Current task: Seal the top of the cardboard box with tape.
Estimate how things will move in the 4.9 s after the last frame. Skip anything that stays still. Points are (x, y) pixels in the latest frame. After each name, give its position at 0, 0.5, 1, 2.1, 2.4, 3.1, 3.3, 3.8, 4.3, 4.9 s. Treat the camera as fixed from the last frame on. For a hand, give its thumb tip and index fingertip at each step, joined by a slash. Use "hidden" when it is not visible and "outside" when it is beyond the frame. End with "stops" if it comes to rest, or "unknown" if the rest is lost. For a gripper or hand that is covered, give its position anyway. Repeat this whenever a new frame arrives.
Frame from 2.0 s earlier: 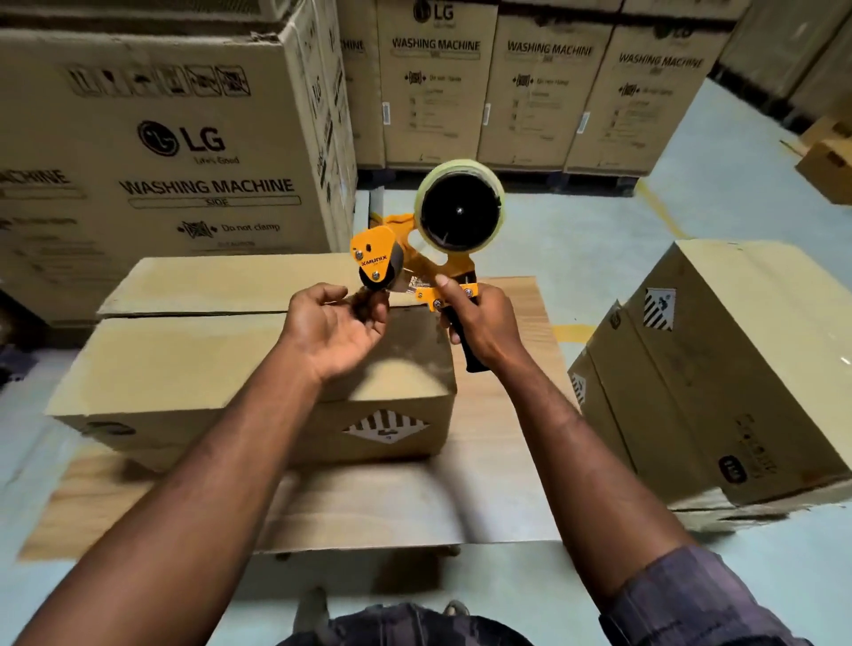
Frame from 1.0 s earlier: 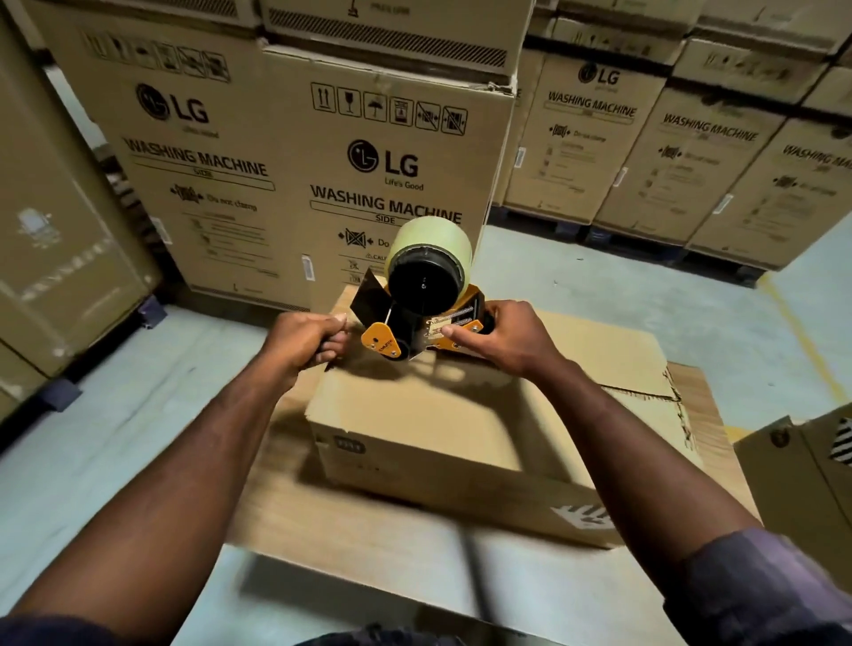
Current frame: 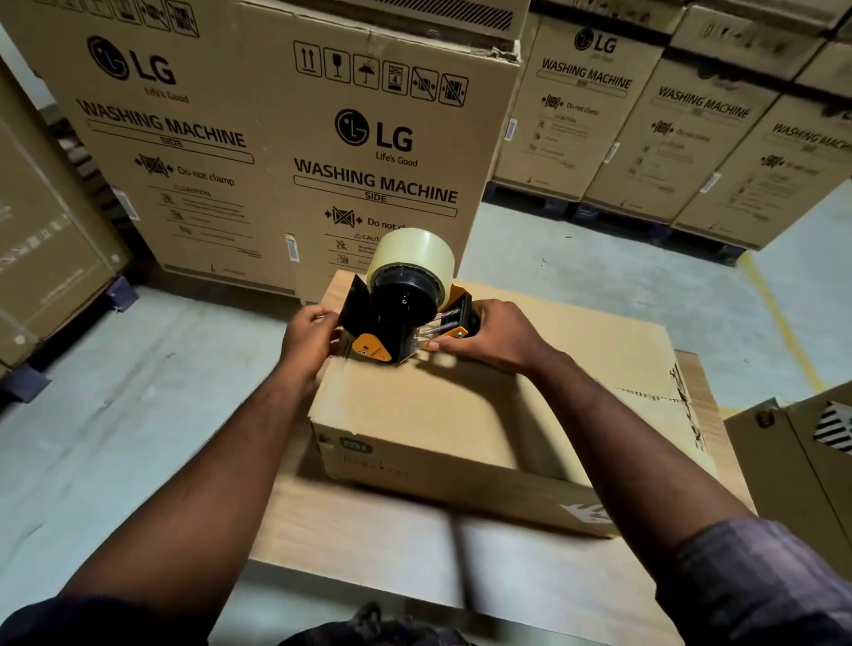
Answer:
orange tape dispenser with tape roll: (406, 306) (456, 316) (482, 324) (641, 360) (668, 368) (755, 393) (762, 395) (759, 410) (741, 405) (719, 457)
left hand: (338, 319)/(339, 314) (352, 313)/(348, 310) (428, 359)/(424, 318) (531, 399)/(525, 359) (607, 414)/(590, 399) (725, 452)/(680, 400) (739, 464)/(684, 410) (723, 458)/(696, 393) (720, 456)/(691, 392) (728, 458)/(695, 394)
right hand: (430, 341)/(450, 332) (486, 350)/(509, 340) (506, 359)/(525, 350) (673, 397)/(686, 390) (692, 410)/(688, 392) (769, 430)/(785, 426) (770, 431)/(786, 425) (777, 446)/(793, 441) (765, 444)/(775, 443) (717, 463)/(712, 497)

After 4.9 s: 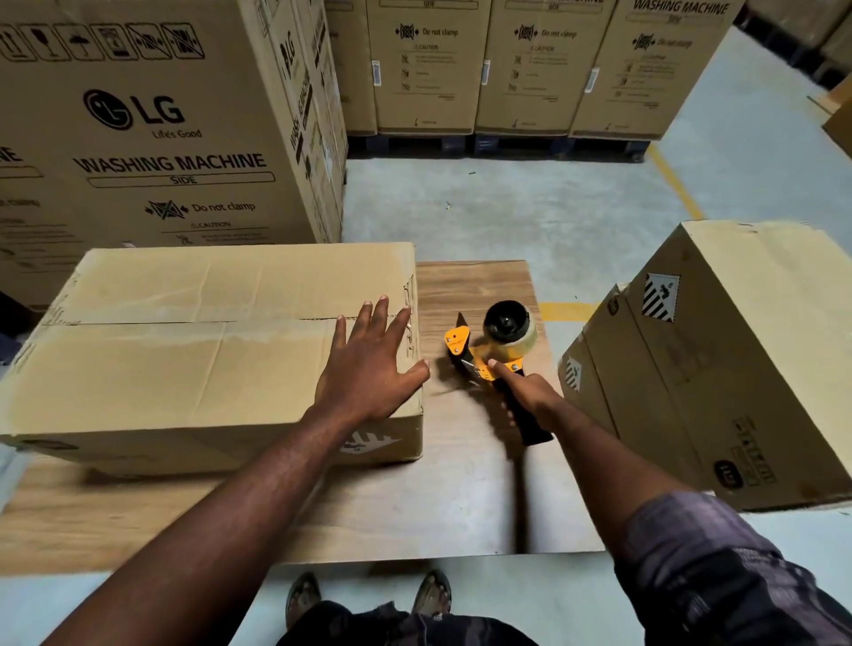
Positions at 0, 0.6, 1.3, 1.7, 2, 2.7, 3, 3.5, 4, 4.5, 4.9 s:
brown cardboard box: (221, 352) (221, 352) (221, 352) (221, 352) (221, 352) (221, 352) (221, 352) (219, 353) (160, 323) (191, 310) (253, 320)
left hand: (425, 359)/(405, 303) (399, 332)/(396, 301) (390, 344)/(392, 299) (244, 338)/(256, 305) (240, 343)/(261, 310) (55, 350)/(67, 322) (33, 347)/(42, 314) (79, 286)/(98, 255) (1, 323)/(29, 291) (94, 386)/(96, 354) (225, 456)/(200, 400)
right hand: (489, 363)/(500, 397) (416, 281)/(411, 292) (409, 302)/(418, 277) (335, 322)/(374, 292) (243, 334)/(256, 300) (77, 361)/(122, 336) (130, 340)/(193, 309) outside/(72, 314) outside/(31, 334) (170, 427)/(144, 351) (241, 444)/(255, 375)

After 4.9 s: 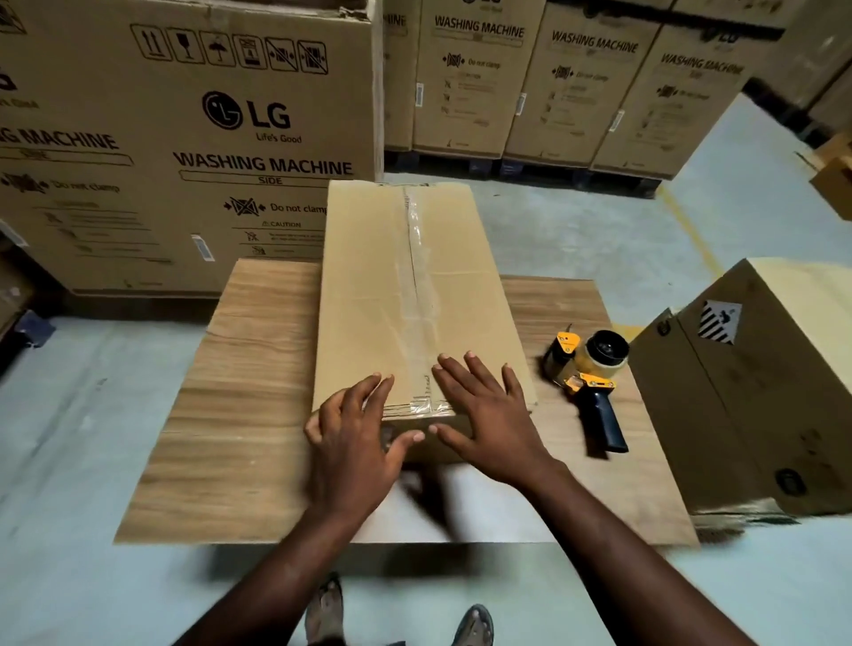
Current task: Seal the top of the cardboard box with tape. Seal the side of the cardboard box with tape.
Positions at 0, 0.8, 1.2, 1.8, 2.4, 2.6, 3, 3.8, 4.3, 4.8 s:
orange tape dispenser with tape roll: (588, 376) (588, 376) (588, 376) (601, 372) (602, 412) (612, 411) (657, 315) (408, 369) (404, 371) (404, 375)
brown cardboard box: (415, 314) (428, 329) stops
left hand: (419, 432)/(390, 381) (420, 442)/(405, 386) (530, 465)/(541, 444) (614, 440)/(603, 415) (556, 409)/(560, 426) (566, 395)/(573, 409) (597, 336)/(620, 333) (313, 405)/(324, 412) (320, 411)/(331, 423) (329, 412)/(340, 428)
right hand: (433, 422)/(436, 363) (487, 437)/(473, 390) (587, 442)/(572, 429) (606, 401)/(614, 414) (601, 417)/(593, 435) (613, 419)/(606, 435) (664, 348)/(654, 348) (433, 404)/(454, 377) (427, 405)/(451, 382) (428, 412)/(452, 378)

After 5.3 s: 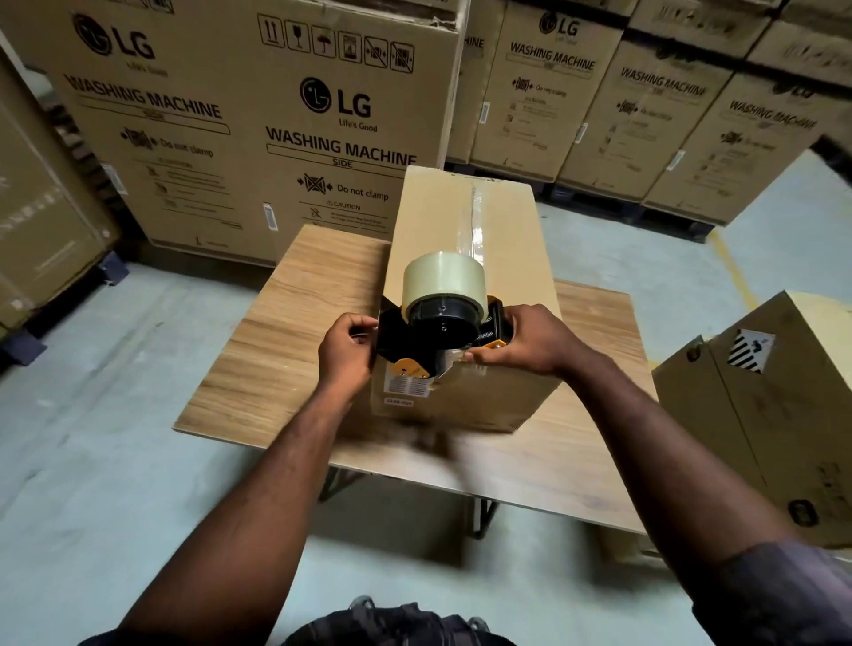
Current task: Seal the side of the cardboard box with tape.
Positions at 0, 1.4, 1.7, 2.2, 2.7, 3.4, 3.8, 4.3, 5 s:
orange tape dispenser with tape roll: (442, 322) (587, 351) (617, 370) (623, 375) (599, 377) (606, 417) (591, 414) stops
left hand: (379, 333)/(375, 325) (526, 398)/(528, 347) (536, 379)/(534, 348) (556, 393)/(566, 351) (558, 392)/(560, 351) (562, 394)/(562, 351) (554, 368)/(559, 354) (556, 370)/(560, 357) (543, 392)/(554, 361)
right hand: (464, 356)/(479, 342) (612, 390)/(627, 387) (636, 408)/(643, 397) (649, 413)/(663, 406) (625, 419)/(632, 420) (605, 406)/(577, 431) (583, 370)/(567, 360) (553, 384)/(561, 362) (563, 396)/(562, 348)

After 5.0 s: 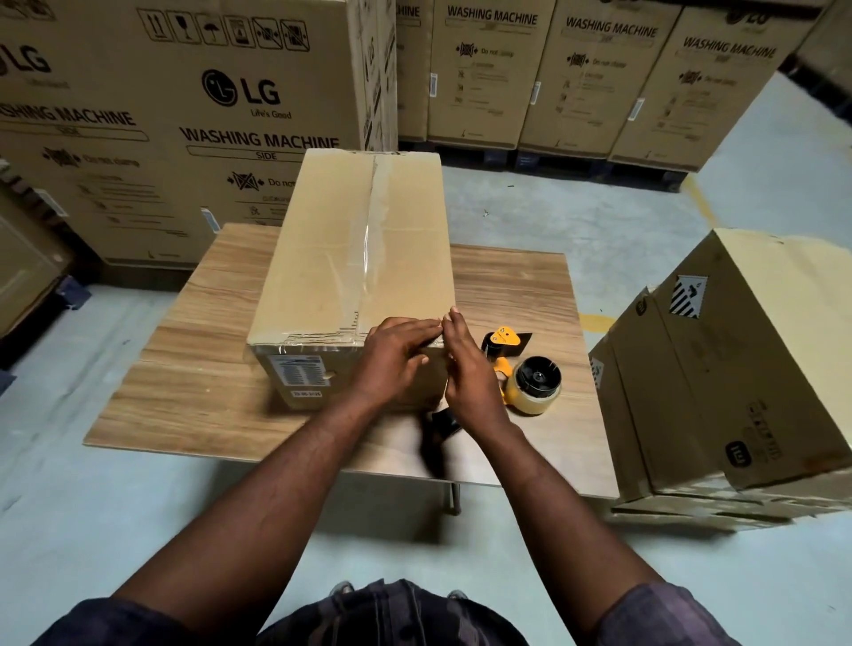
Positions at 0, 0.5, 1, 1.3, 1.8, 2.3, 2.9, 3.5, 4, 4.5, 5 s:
brown cardboard box: (361, 276) (361, 276) (361, 276) (361, 276) (361, 276) (361, 276) (361, 276) (345, 281) (269, 289) (293, 299) (304, 275)
left hand: (426, 364)/(437, 331) (390, 358)/(404, 334) (355, 366)/(359, 337) (326, 364)/(335, 337) (299, 357)/(296, 331) (266, 346)/(252, 325) (273, 404)/(276, 386) (237, 375)/(262, 321) (260, 410)/(278, 359) (320, 357)/(325, 306) (199, 343)/(179, 285)
right hand: (453, 366)/(446, 317) (440, 369)/(425, 330) (406, 361)/(404, 328) (402, 368)/(380, 332) (352, 349)/(348, 318) (285, 345)/(290, 321) (258, 353)/(269, 319) (232, 385)/(268, 356) (300, 391)/(298, 370) (438, 358)/(409, 330) (372, 323)/(415, 283)

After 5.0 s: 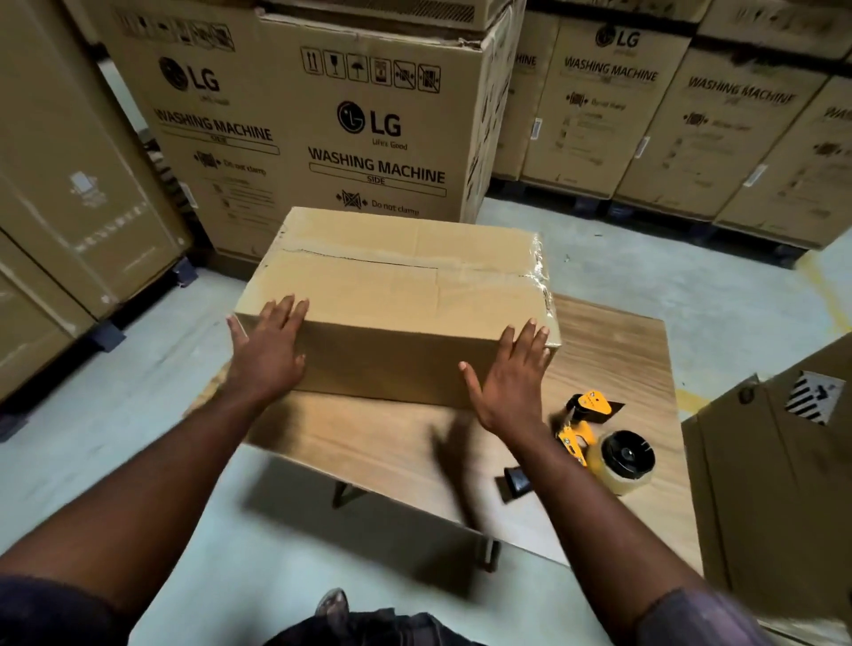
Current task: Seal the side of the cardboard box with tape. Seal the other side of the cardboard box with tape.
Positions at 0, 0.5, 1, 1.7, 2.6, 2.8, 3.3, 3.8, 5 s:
orange tape dispenser with tape roll: (595, 448) (595, 448) (595, 448) (595, 448) (588, 447) (589, 456) (606, 455) (650, 341) (412, 310)
brown cardboard box: (403, 301) (419, 288) (420, 285) (450, 291) (454, 303) stops
left hand: (304, 350)/(299, 294) (314, 336)/(297, 282) (337, 332)/(341, 298) (400, 368)/(418, 325) (546, 485)/(545, 478) (563, 512)/(570, 507) (562, 429)/(563, 447) (583, 347)/(598, 345) (325, 325)/(332, 334)
right hand: (466, 362)/(514, 330) (386, 335)/(431, 302) (353, 313)/(397, 294) (474, 392)/(459, 330) (559, 479)/(564, 490) (579, 457)/(565, 474) (610, 448)/(583, 472) (653, 382)/(636, 392) (410, 346)/(440, 339)

